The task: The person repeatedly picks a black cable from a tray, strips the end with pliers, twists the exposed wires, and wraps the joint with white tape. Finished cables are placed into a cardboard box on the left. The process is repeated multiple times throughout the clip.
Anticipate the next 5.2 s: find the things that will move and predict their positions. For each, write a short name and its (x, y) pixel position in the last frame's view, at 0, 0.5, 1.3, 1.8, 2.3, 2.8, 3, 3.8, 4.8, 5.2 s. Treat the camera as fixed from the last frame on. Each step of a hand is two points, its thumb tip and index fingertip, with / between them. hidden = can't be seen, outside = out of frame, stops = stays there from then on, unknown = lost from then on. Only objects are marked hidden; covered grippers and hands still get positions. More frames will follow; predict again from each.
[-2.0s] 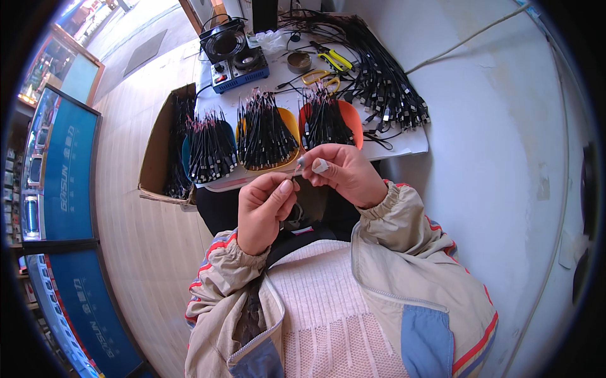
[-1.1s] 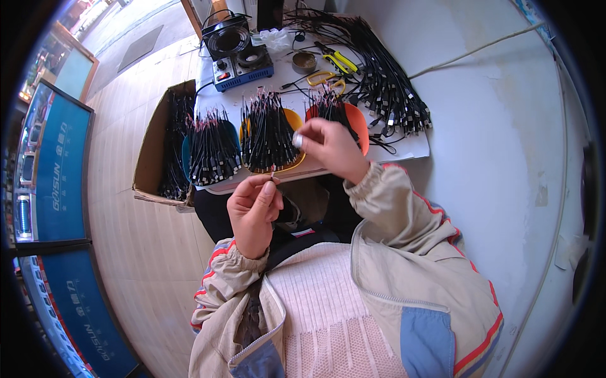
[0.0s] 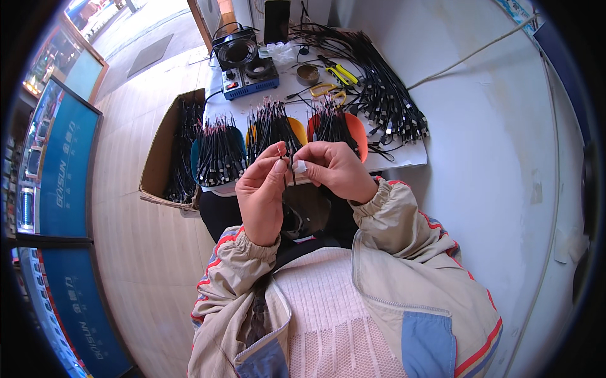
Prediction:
black cable bunch with stripped ends: (286, 180) (292, 179) (301, 178) (311, 181) (311, 172) (305, 179) (323, 173) (339, 182) (351, 178) (349, 152)
left hand: (277, 165)/(281, 157) (289, 170)/(292, 161) (296, 175)/(303, 170) (307, 183)/(314, 180) (308, 174)/(314, 172) (303, 158)/(310, 152) (319, 155)/(324, 146) (335, 182)/(339, 180) (347, 181)/(353, 178) (346, 155)/(352, 158)
right hand: (297, 167)/(292, 165) (305, 165)/(304, 157) (313, 160)/(310, 160) (318, 166)/(310, 169) (342, 119)/(345, 120) (346, 121)/(345, 121) (342, 168)/(334, 163) (360, 166)/(349, 164) (358, 168)/(346, 166) (373, 80)/(376, 80)

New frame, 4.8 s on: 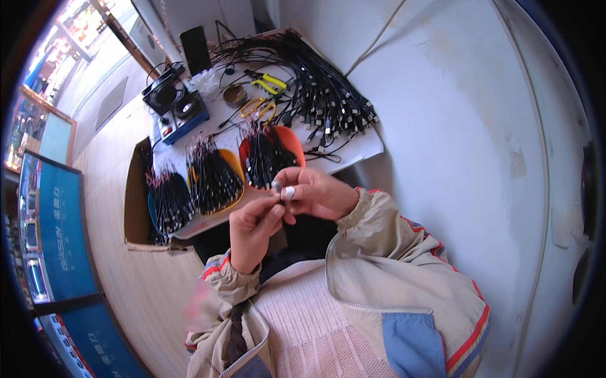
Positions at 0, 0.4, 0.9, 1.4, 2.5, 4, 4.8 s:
black cable bunch with stripped ends: (282, 201) (277, 173) (245, 191) (208, 199) (222, 206) (245, 221) (244, 236)
left hand: (278, 206)/(285, 199) (273, 177)/(282, 177) (242, 193)/(251, 191) (190, 174)/(200, 171) (218, 211)/(228, 204) (244, 223)/(255, 220) (240, 238)/(250, 241)
right hand: (284, 190)/(275, 189) (305, 78)/(309, 76) (304, 63)/(308, 63) (253, 242)/(256, 234) (231, 201)/(228, 196) (243, 210)/(238, 191) (273, 183)/(275, 186)

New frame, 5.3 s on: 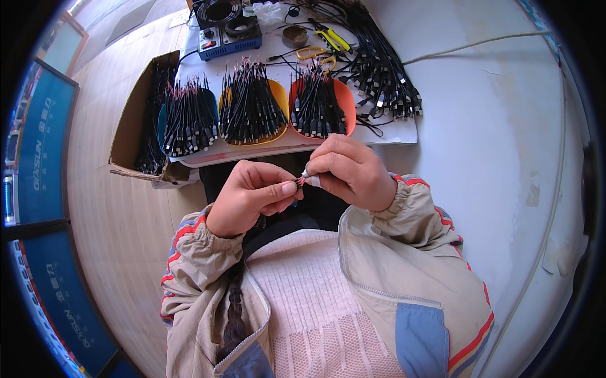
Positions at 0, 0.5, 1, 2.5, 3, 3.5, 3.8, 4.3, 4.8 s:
black cable bunch with stripped ends: (297, 184) (295, 179) (301, 182) (290, 194) (291, 195) (296, 210) (302, 212) (287, 195) (294, 199)
left hand: (293, 184)/(300, 193) (292, 185)/(294, 180) (292, 192)/(300, 181) (279, 197)/(289, 193) (282, 196)/(292, 193) (287, 206)/(299, 209) (294, 208)/(303, 207) (284, 197)/(290, 194) (287, 200)/(295, 196)
right hand: (315, 179)/(312, 168) (318, 181)/(318, 166) (310, 182)/(308, 187) (322, 187)/(315, 167) (318, 188)/(314, 175) (319, 211)/(317, 198) (319, 209)/(315, 199) (314, 199)/(311, 185) (314, 196)/(309, 188)

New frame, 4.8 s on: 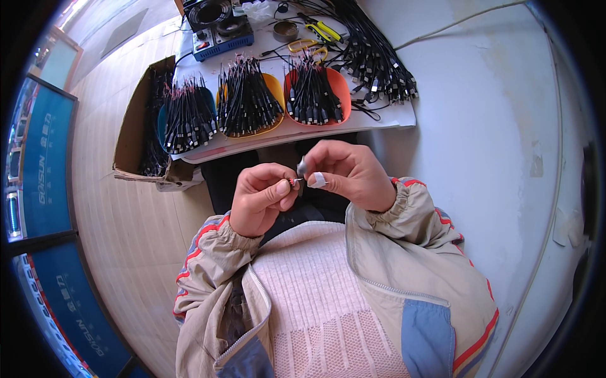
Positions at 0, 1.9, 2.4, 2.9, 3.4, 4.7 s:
black cable bunch with stripped ends: (293, 182) (282, 164) (253, 78) (245, 73) (246, 87) (196, 97)
left hand: (286, 184)/(294, 179) (276, 173)/(277, 163) (281, 65)/(279, 56) (276, 34)/(278, 32) (275, 36)/(278, 35) (214, 33)/(214, 32)
right hand: (312, 178)/(307, 170) (308, 156)/(307, 147) (312, 186)/(316, 179) (320, 174)/(327, 170) (321, 175)/(328, 172) (320, 170)/(326, 168)

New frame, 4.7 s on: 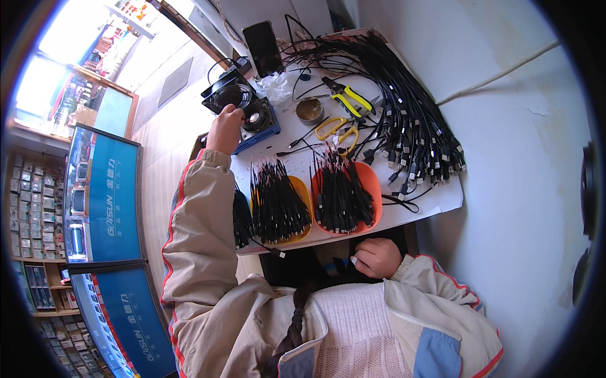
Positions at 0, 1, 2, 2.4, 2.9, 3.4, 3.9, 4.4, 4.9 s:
black cable bunch with stripped ends: (238, 189) (199, 179) (147, 224) hidden hidden hidden hidden hidden hidden
black cable bunch with stripped ends: hidden hidden hidden hidden hidden (218, 215) (273, 288) (279, 279) (265, 262)
left hand: (241, 120)/(241, 119) (188, 160)/(189, 153) (126, 212)/(126, 209) (164, 162)/(154, 159) (234, 209)/(225, 212) (219, 213)/(218, 213) (270, 293)/(275, 289) (275, 280)/(281, 273) (264, 267)/(266, 258)
right hand: (356, 260)/(363, 258) (355, 256)/(361, 254) (349, 248)/(354, 249) (350, 249)/(355, 250) (350, 253)/(355, 252) (348, 259)/(351, 257) (277, 264)/(270, 253) (282, 275)/(280, 269) (279, 224)/(287, 225)

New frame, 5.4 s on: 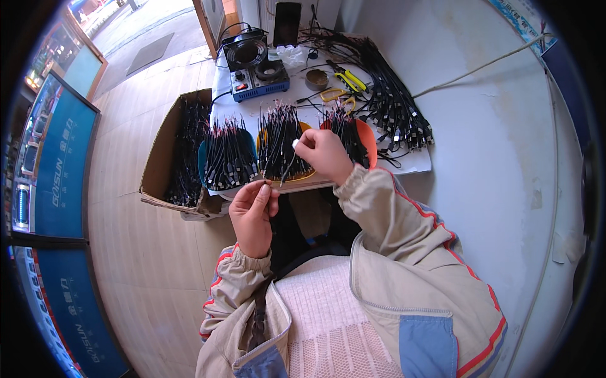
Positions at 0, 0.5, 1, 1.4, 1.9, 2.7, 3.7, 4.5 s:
black cable bunch with stripped ends: (266, 183) (306, 183) (316, 187) (318, 190) (324, 195) (329, 199) (327, 183) (333, 197)
left hand: (265, 188)/(268, 181) (303, 178)/(307, 171) (310, 181)/(315, 176) (315, 187)/(318, 184) (318, 192)/(324, 189) (322, 194)/(332, 194) (323, 185)/(329, 183) (332, 178)/(339, 167)
right hand: (294, 149)/(302, 152) (310, 195)/(319, 189) (318, 204)/(327, 200) (334, 185)/(331, 180) (337, 187)/(334, 182) (342, 186)/(336, 184) (354, 140)/(362, 140) (340, 195)/(336, 190)

